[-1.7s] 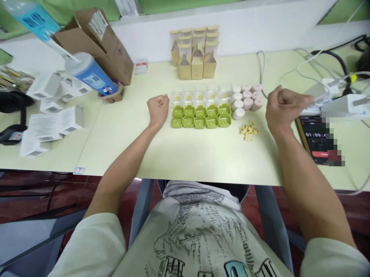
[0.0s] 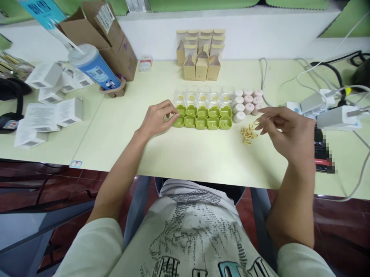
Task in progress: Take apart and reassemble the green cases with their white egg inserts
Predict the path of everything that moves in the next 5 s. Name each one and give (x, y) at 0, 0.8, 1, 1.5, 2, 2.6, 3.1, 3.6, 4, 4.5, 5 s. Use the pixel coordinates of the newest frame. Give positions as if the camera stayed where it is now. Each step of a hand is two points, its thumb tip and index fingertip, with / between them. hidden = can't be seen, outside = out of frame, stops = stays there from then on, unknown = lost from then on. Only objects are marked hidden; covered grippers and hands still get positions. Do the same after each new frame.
green plastic case: (225, 123) (225, 123) (225, 123) (225, 123) (225, 124) (226, 125) (224, 126) (227, 141) (227, 145) stops
green plastic case: (225, 112) (225, 112) (225, 112) (225, 112) (225, 113) (226, 113) (226, 120) (226, 128) (227, 129) (229, 132) (230, 134)
green plastic case: (180, 111) (180, 111) (180, 111) (180, 111) (181, 112) (181, 112) (183, 113) (183, 127) (182, 130) stops
green plastic case: (178, 122) (178, 122) (178, 122) (178, 122) (178, 123) (180, 124) (180, 124) (179, 139) (177, 144) stops
green plastic case: (191, 111) (191, 111) (191, 111) (191, 111) (191, 112) (191, 113) (192, 112) (191, 127) (191, 131) (191, 133) (191, 134)
green plastic case: (190, 122) (190, 122) (190, 122) (190, 122) (189, 123) (190, 124) (190, 123) (189, 139) (189, 143) stops
green plastic case: (202, 112) (202, 112) (202, 112) (202, 112) (203, 113) (203, 113) (203, 113) (203, 129) (203, 132) stops
green plastic case: (201, 123) (201, 123) (201, 123) (201, 123) (201, 124) (202, 125) (202, 124) (202, 141) (202, 145) stops
green plastic case: (214, 112) (214, 112) (214, 112) (214, 112) (214, 113) (214, 114) (214, 114) (215, 128) (215, 132) stops
green plastic case: (213, 124) (213, 124) (213, 124) (213, 124) (213, 124) (214, 125) (214, 125) (215, 140) (215, 144) stops
small yellow clip: (258, 121) (253, 116) (256, 121) (253, 133) hidden hidden hidden hidden hidden hidden hidden
left hand: (181, 115)/(177, 118) (178, 118)/(182, 117) (178, 118)/(182, 118) (178, 118)/(182, 118) (184, 117)/(186, 115) (183, 118)/(186, 115) (179, 116)/(190, 119) (176, 132)/(189, 135) (180, 136)/(187, 138) (183, 138)/(186, 141) (220, 154)/(220, 148)
right hand: (259, 122)/(256, 117) (247, 119)/(254, 121) (249, 124)/(257, 119) (254, 135)/(254, 136) (231, 120)/(222, 116) (242, 122)/(231, 119) (233, 119)/(220, 121) (233, 133)/(221, 136) (234, 138)/(219, 138) (233, 138)/(219, 136) (251, 145)/(249, 146)

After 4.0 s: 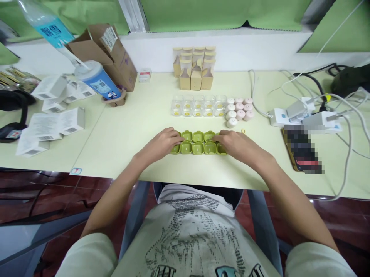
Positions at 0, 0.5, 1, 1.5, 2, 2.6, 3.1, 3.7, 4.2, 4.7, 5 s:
green plastic case: (222, 148) (223, 150) (223, 151) (222, 146) (193, 128) (209, 140) (208, 140) (209, 142) (211, 139) (211, 138) (208, 138)
small yellow clip: hidden hidden hidden hidden (239, 140) (216, 138) (210, 141) hidden hidden hidden hidden
left hand: (177, 141)/(184, 143) (180, 143)/(183, 145) (215, 157)/(215, 152) (219, 155)/(221, 155) (194, 137)/(197, 124) (207, 149)/(211, 131) (210, 150)/(211, 131) (212, 155)/(211, 134) (211, 150)/(204, 127) (209, 136)/(203, 134) (210, 135)/(200, 139)
right hand: (227, 142)/(214, 142) (226, 142)/(214, 140) (243, 148)/(242, 149) (244, 147)/(241, 147) (245, 143)/(237, 141) (219, 141)/(212, 142) (216, 144)/(206, 147) (216, 145)/(205, 150) (209, 141)/(210, 132) (208, 135)/(208, 131) (207, 136)/(205, 131)

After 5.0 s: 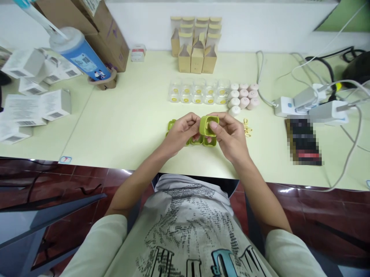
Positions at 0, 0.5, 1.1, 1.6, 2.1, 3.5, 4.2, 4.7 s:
green plastic case: (209, 125) (209, 125) (203, 115) (204, 117) (172, 107) (175, 103) stops
green plastic case: hidden hidden hidden hidden hidden (229, 127) (212, 117) (205, 119)
small yellow clip: hidden hidden (195, 115) (198, 114) (170, 103) (175, 98) stops
small yellow clip: hidden hidden hidden hidden hidden (240, 127) (228, 121) (206, 122)
left hand: (212, 121)/(200, 127) (214, 121)/(198, 125) (199, 110)/(191, 118) (209, 128)/(196, 115) (172, 112)/(169, 106) (222, 135)/(229, 125) (214, 130)/(213, 100) (209, 130)/(214, 105)
right hand: (208, 123)/(206, 118) (211, 124)/(210, 117) (215, 115)/(212, 111) (212, 118)/(209, 112) (220, 119)/(217, 118) (243, 126)/(243, 126) (226, 126)/(230, 118) (207, 125)/(201, 124)

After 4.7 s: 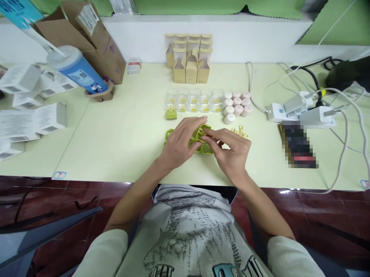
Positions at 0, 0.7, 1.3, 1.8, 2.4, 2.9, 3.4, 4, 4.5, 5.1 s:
green plastic case: (202, 133) (205, 137) (203, 138) (209, 133) (217, 132) (214, 132) (216, 131) (213, 129) (186, 119) (171, 126)
small yellow clip: (203, 133) hidden hidden hidden (204, 132) (206, 133) (207, 133) (205, 129) (179, 120) (175, 119)
left hand: (207, 140)/(209, 118) (208, 140)/(215, 125) (213, 145)/(213, 126) (214, 142)/(210, 116) (208, 134)/(210, 134) (211, 133)/(201, 141) (210, 131)/(201, 139) (202, 128)/(198, 134) (186, 129)/(188, 113) (169, 128)/(175, 124)
right hand: (204, 136)/(198, 136) (206, 136)/(199, 139) (206, 135)/(202, 139) (204, 134)/(209, 127) (209, 136)/(208, 121) (204, 136)/(210, 128) (213, 127)/(212, 126) (205, 137)/(212, 121) (216, 126)/(218, 119) (220, 127)/(216, 126)

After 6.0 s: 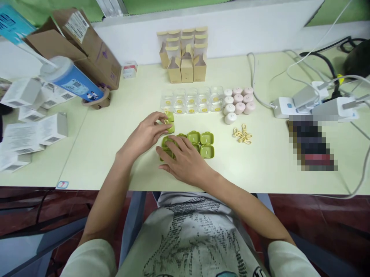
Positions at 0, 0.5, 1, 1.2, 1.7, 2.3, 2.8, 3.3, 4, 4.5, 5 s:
green plastic case: (168, 142) (168, 142) (169, 143) (168, 142) (169, 142) (171, 133) (197, 142) (197, 145) (195, 147) (197, 140) (203, 144)
small yellow clip: hidden hidden hidden (246, 138) (255, 126) (231, 129) (198, 142) hidden hidden (196, 141) hidden
left hand: (166, 129)/(173, 130) (167, 128)/(167, 124) (167, 143)/(169, 142) (160, 149)/(166, 149) (162, 147)/(164, 151) (166, 143)/(165, 142) (199, 152)/(197, 148) (201, 157)/(193, 135) (205, 162)/(196, 134) (198, 151)/(187, 127) (204, 160)/(193, 132)
right hand: (158, 165)/(157, 150) (263, 112)/(252, 114) (248, 141)/(247, 137) (252, 141)/(250, 141) (257, 129)/(252, 127) (223, 132)/(230, 126) (203, 144)/(197, 146) (203, 148)/(196, 156) (201, 146)/(197, 155) (195, 149)/(194, 132) (194, 148)/(194, 129)

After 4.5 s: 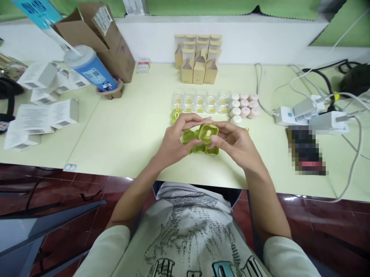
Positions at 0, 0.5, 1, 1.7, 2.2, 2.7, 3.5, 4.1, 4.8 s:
green plastic case: (208, 134) (213, 137) (213, 135) (216, 131) (212, 132) (210, 130) (193, 116) (188, 114) (189, 114)
small yellow clip: (208, 134) hidden hidden (207, 131) (202, 129) (198, 120) (193, 112) (187, 110) (189, 109)
left hand: (210, 142)/(200, 121) (215, 150)/(206, 125) (213, 128)/(201, 137) (213, 128)/(203, 138) (207, 125)/(199, 133) (209, 128)/(202, 127) (170, 111)/(172, 111) (172, 115)/(175, 113) (175, 160)/(179, 138)
right hand: (207, 140)/(206, 127) (207, 139)/(206, 124) (208, 136)/(208, 126) (211, 131)/(207, 124) (207, 135)/(211, 122) (207, 136)/(209, 124) (194, 120)/(194, 115) (193, 119)/(190, 110) (245, 130)/(243, 128)

